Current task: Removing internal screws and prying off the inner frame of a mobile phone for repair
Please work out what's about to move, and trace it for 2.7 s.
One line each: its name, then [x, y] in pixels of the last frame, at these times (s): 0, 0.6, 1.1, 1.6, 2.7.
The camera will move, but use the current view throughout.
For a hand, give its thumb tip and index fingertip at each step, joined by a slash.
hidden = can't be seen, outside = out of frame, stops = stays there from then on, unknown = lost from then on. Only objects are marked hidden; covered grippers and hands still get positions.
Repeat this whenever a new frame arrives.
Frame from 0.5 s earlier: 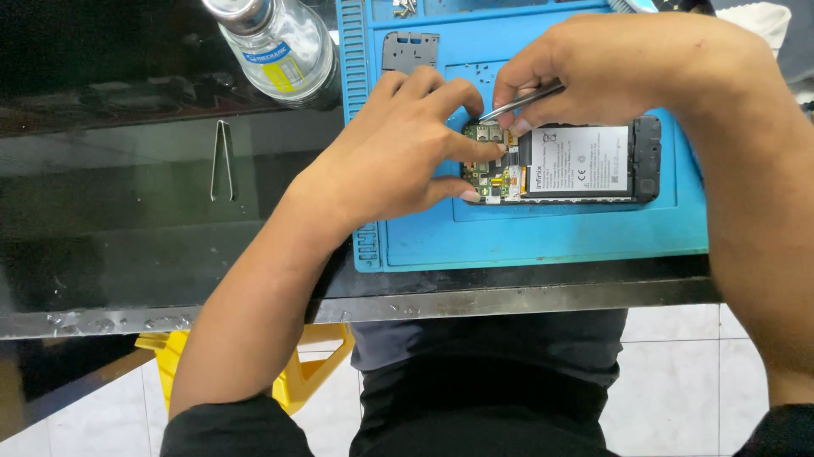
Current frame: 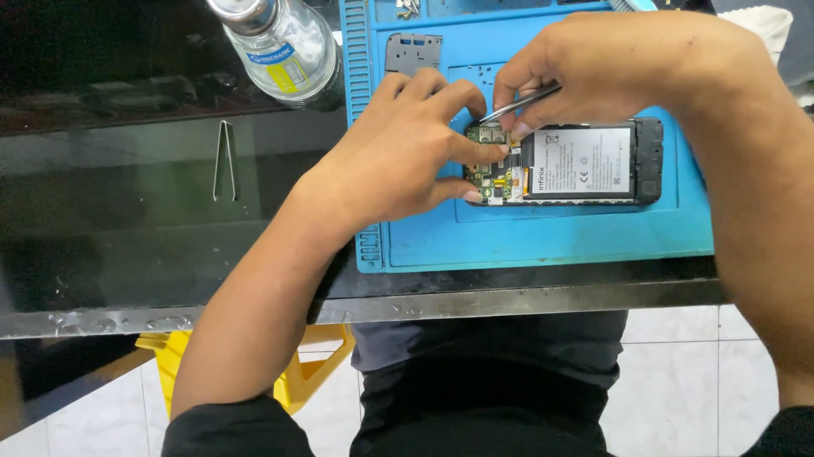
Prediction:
slim metal tweezers: [521, 102] [521, 102] [526, 100] [532, 131] [557, 154]
left hand: [473, 200]/[501, 157] [472, 201]/[499, 159] [472, 200]/[498, 158] [433, 144]/[478, 157] [423, 136]/[478, 153]
right hand: [520, 127]/[512, 129] [524, 125]/[513, 128] [518, 129]/[516, 127] [560, 122]/[498, 121] [577, 132]/[525, 140]

